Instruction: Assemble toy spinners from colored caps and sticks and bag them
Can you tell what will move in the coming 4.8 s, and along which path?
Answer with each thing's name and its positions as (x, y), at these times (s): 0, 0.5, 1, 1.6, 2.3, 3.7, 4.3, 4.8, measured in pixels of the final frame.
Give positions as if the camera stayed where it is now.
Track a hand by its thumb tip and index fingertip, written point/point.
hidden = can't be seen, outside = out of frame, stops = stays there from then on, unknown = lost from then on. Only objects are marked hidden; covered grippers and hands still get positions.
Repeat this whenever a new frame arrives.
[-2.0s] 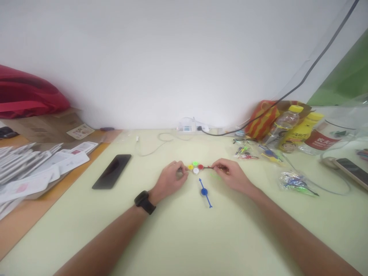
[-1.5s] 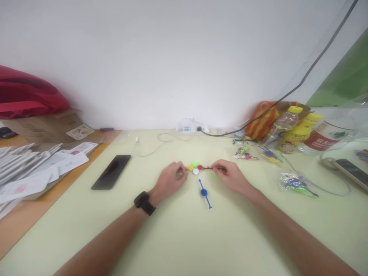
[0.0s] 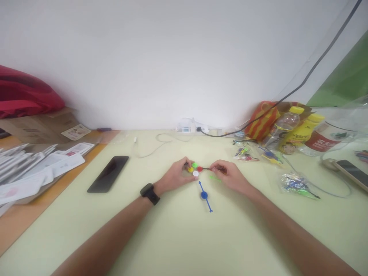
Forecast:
black arrow stick: (213, 169) (213, 169) (215, 160) (206, 139) (201, 151) (195, 150) (195, 150) (198, 151)
black round cap: (186, 166) (186, 165) (182, 160) (197, 148) (199, 153) (192, 149) stops
left hand: (198, 177)/(191, 170) (198, 177)/(191, 169) (183, 154)/(186, 164) (202, 156)/(202, 146) (201, 152)/(205, 150) (192, 150)/(192, 146) (192, 150)/(193, 147) (196, 154)/(197, 150)
right hand: (214, 170)/(210, 171) (214, 171)/(210, 171) (217, 162)/(216, 161) (208, 140)/(207, 138) (206, 152)/(201, 156) (207, 143)/(216, 161) (204, 146)/(210, 156) (198, 149)/(200, 147)

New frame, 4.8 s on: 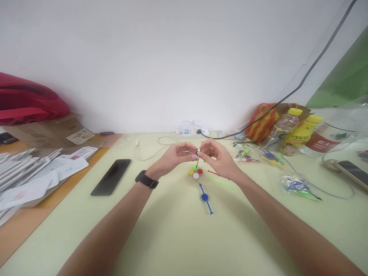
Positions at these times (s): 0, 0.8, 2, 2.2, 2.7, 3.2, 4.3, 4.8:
black arrow stick: (199, 154) (198, 153) (198, 150) (198, 150) (198, 151) (188, 164) (187, 170) (180, 164)
black round cap: (197, 153) (196, 152) (195, 149) (196, 150) (195, 150) (188, 166) (186, 171) (181, 164)
left hand: (197, 157)/(198, 153) (197, 154)/(199, 151) (195, 151)/(196, 149) (195, 152)/(197, 149) (194, 151)/(197, 149) (187, 166)/(189, 165) (184, 172)/(186, 167) (166, 154)/(181, 162)
right hand: (199, 153)/(201, 151) (201, 152)/(204, 151) (212, 143)/(222, 164) (205, 149)/(210, 154) (207, 147)/(210, 149) (216, 175)/(218, 179) (205, 199)/(203, 195) (204, 198)/(201, 198)

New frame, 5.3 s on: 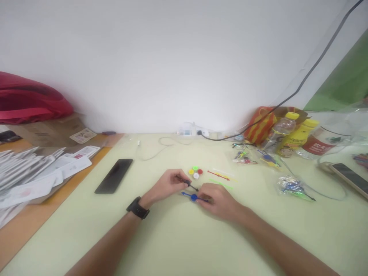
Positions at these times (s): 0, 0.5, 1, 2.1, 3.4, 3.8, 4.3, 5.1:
black arrow stick: (190, 185) (188, 188) (191, 190) (168, 171) stops
black round cap: (188, 183) (189, 187) (189, 189) (168, 172) stops
blue toy spinner: (194, 197) (194, 195) (195, 195) hidden (172, 177) stops
green arrow stick: (220, 183) (220, 183) hidden (223, 176) (198, 192) (200, 192) (202, 192) (203, 194)
green round cap: (195, 169) (195, 169) (195, 169) (196, 168) (201, 188) stops
left hand: (189, 186)/(188, 183) (189, 187)/(189, 187) (195, 199)/(197, 194) (194, 170)/(197, 165) (204, 194)/(205, 186) (202, 194)/(205, 187) (199, 195)/(201, 192) (200, 189)/(203, 183)
right hand: (199, 200)/(200, 202) (200, 199)/(206, 200) (213, 181)/(214, 181) (225, 179)/(223, 180) (206, 186)/(204, 183) (207, 191)/(202, 190) (206, 191)/(203, 189) (213, 183)/(210, 176)

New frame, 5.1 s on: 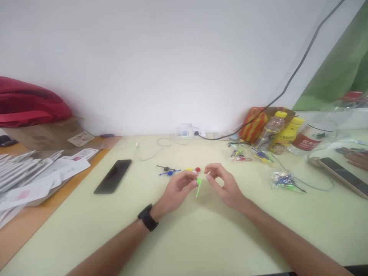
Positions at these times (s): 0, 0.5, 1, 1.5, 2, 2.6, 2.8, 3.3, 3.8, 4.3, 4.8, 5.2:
right hand: (209, 176)/(206, 170) (210, 179)/(205, 165) (217, 168)/(212, 172) (207, 178)/(206, 173) (207, 179)/(207, 173) (207, 182)/(200, 169) (205, 185)/(197, 171) (209, 184)/(201, 169) (205, 186)/(196, 181) (208, 180)/(222, 196) (205, 180)/(218, 187) (205, 181)/(217, 188)

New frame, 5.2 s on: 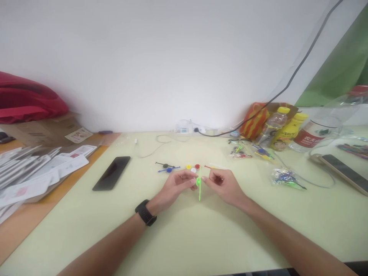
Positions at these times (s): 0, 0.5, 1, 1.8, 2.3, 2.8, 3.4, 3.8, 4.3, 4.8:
green arrow stick: (200, 183) (197, 180) (198, 182) (197, 181) (198, 181) (199, 185) (196, 181) (181, 162) (170, 152) (172, 153)
green round cap: (198, 182) (196, 180) (197, 181) (196, 180) (197, 180) (197, 181) (195, 179) (181, 162) (170, 153) (172, 154)
left hand: (197, 181)/(198, 179) (195, 179)/(197, 176) (196, 180)/(197, 178) (195, 179)/(196, 177) (195, 179)/(197, 177) (196, 181)/(198, 178) (194, 178)/(196, 175) (180, 162)/(182, 160) (168, 154)/(170, 153) (170, 155)/(172, 153)
right hand: (204, 178)/(217, 186) (209, 175)/(222, 193) (204, 179)/(215, 185) (210, 175)/(220, 192) (204, 179)/(217, 185) (204, 180)/(216, 186) (208, 172)/(218, 189) (214, 163)/(220, 173) (220, 172)/(217, 174) (216, 169)/(213, 171)

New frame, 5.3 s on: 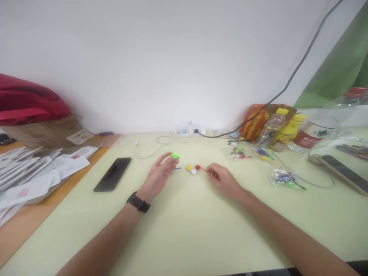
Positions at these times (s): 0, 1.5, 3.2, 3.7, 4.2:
green arrow stick: (175, 156) (183, 163) (179, 172) stops
green round cap: (175, 156) (182, 164) (179, 173) stops
red round cap: (198, 167) (203, 173) (204, 172) (204, 172) (202, 180)
left hand: (174, 157)/(172, 153) (180, 161)/(183, 161) unknown
right hand: (211, 174)/(208, 175) (216, 184)/(211, 183) (210, 170)/(204, 170) (208, 172)/(203, 175) (208, 174)/(202, 175)

